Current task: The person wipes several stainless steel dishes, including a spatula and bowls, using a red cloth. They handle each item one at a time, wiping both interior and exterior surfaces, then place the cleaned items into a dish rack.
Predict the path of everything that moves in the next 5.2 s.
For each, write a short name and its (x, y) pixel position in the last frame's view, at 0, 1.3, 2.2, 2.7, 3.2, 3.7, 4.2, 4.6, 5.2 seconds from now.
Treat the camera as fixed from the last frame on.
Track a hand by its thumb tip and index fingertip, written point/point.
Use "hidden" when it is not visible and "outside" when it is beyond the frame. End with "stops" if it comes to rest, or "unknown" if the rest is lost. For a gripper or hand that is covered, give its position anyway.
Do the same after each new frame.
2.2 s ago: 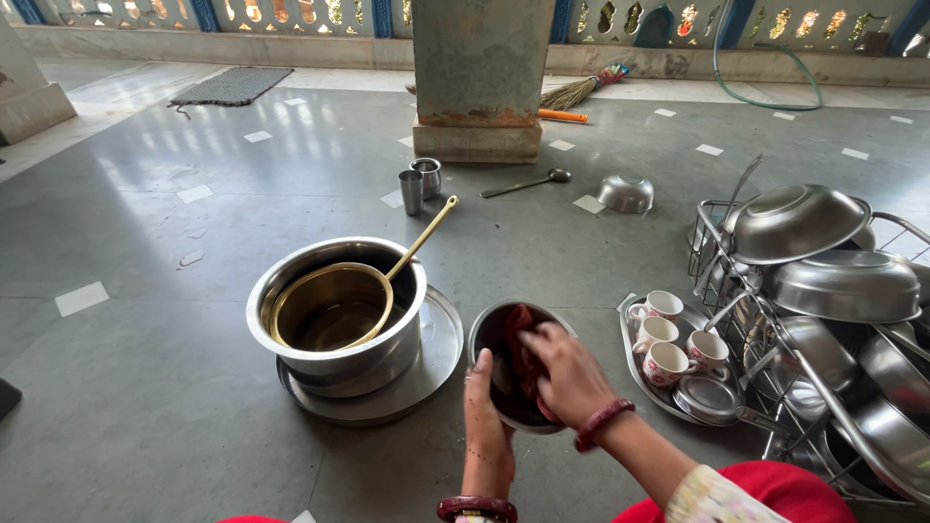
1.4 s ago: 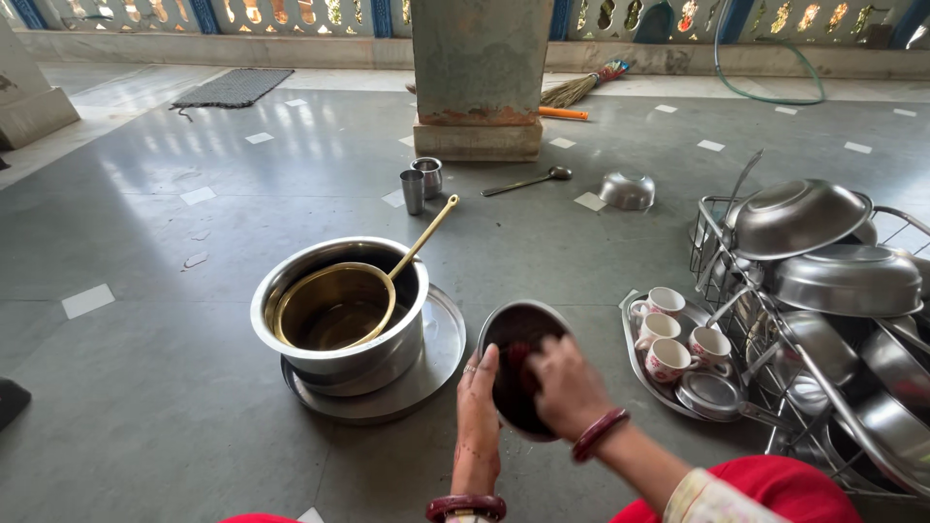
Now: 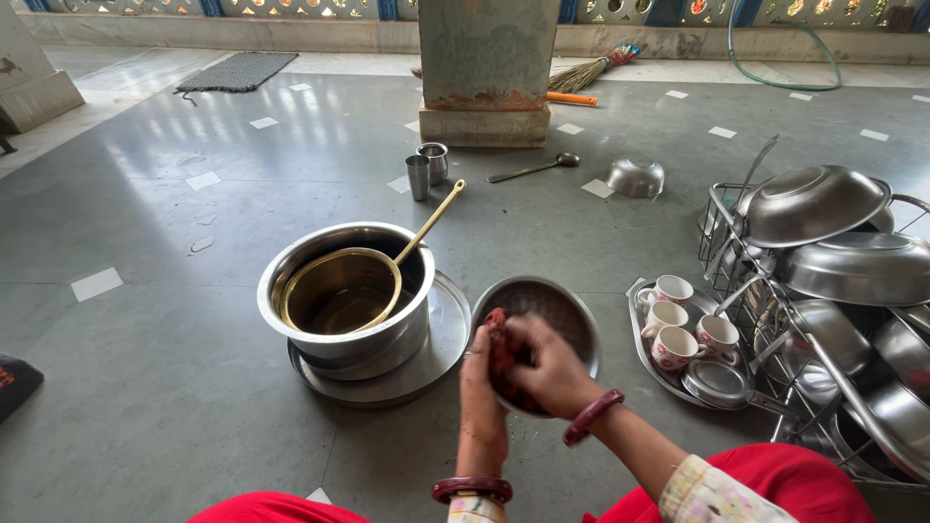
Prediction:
shallow steel bowl: (536, 344) (538, 352) (555, 345) (512, 340) (524, 336) (536, 324) (530, 316) (527, 339) (524, 348)
red cloth: (503, 346) (513, 392) (552, 360) (538, 395) (508, 363) (514, 340) (504, 332) (544, 347) (509, 384)
left hand: (479, 334)/(507, 330) (479, 331)/(504, 336) (506, 335)/(525, 330) (477, 338)/(469, 320) (481, 343)/(477, 331) (504, 336)/(490, 319) (497, 329)/(474, 295) (491, 326)/(487, 299) (461, 331)/(474, 327)
right hand: (505, 367)/(498, 335) (515, 412)/(501, 370) (564, 341)/(552, 335) (538, 379)/(524, 363) (517, 418)/(496, 379) (517, 400)/(505, 360) (516, 395)/(501, 355) (561, 353)/(518, 334) (503, 405)/(501, 374)

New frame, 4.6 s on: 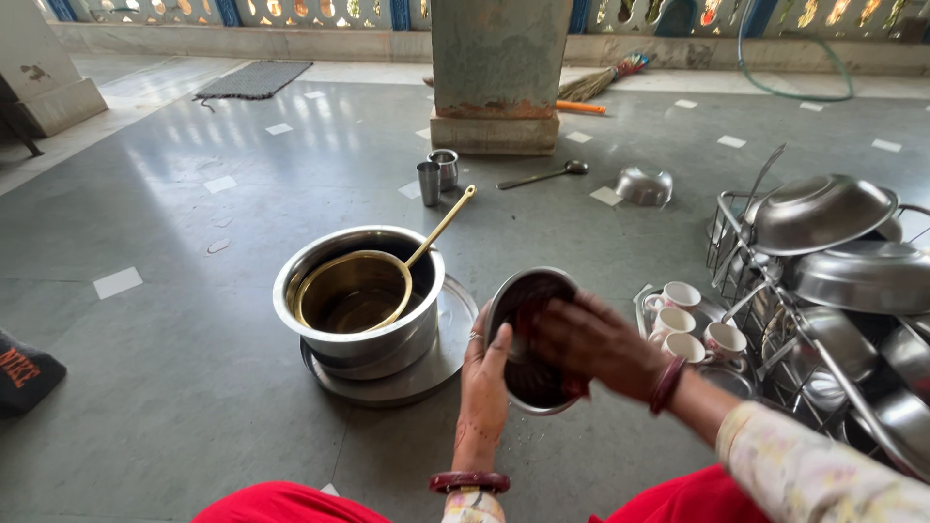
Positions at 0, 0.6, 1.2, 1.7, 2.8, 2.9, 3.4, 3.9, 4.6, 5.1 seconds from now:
shallow steel bowl: (535, 340) (532, 350) (597, 328) (897, 252) outside outside outside hidden hidden hidden
red cloth: (552, 349) (517, 385) (673, 333) outside outside outside (783, 278) (690, 188) (602, 215) (620, 188)
left hand: (500, 327)/(496, 301) (471, 332)/(483, 329) (576, 322)/(529, 305) (882, 234)/(765, 235) outside outside (772, 244)/(753, 219) (627, 184)/(626, 151) (564, 186)/(554, 165) (561, 215)/(548, 188)
right hand: (568, 355)/(526, 336) (510, 405)/(509, 375) (656, 315)/(662, 324) outside outside outside (769, 267)/(775, 252) (682, 172)/(690, 165) (604, 194)/(605, 202) (613, 176)/(626, 157)

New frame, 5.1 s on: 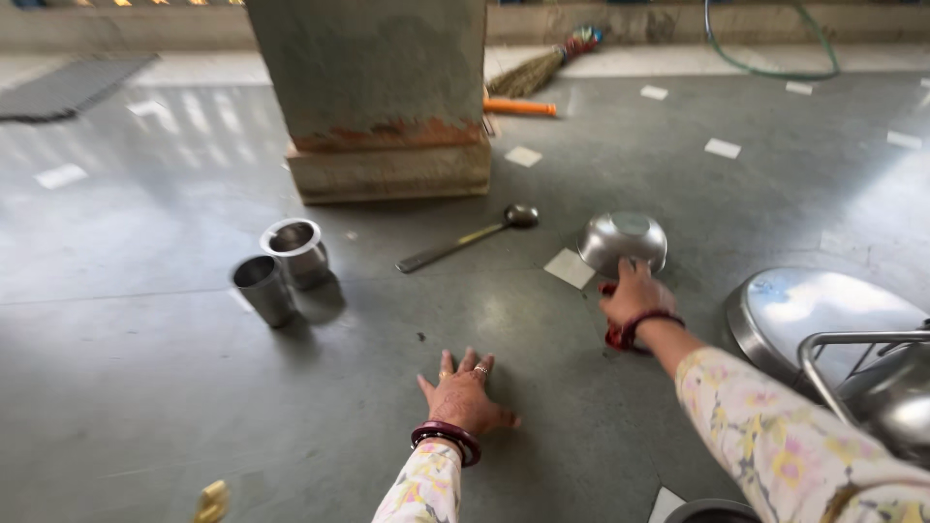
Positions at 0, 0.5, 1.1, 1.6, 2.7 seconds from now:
red cloth: (618, 320) (644, 286) (589, 342) outside hidden
deep steel bowl: (623, 241) (633, 228) (545, 329) (498, 487) outside
left hand: (517, 429)/(491, 353) (520, 426)/(498, 340) (511, 421)/(478, 328) (456, 469)/(435, 443) unknown
right hand: (604, 300)/(623, 261) (624, 272)/(630, 217) (575, 331)/(561, 285) outside/(546, 469) unknown

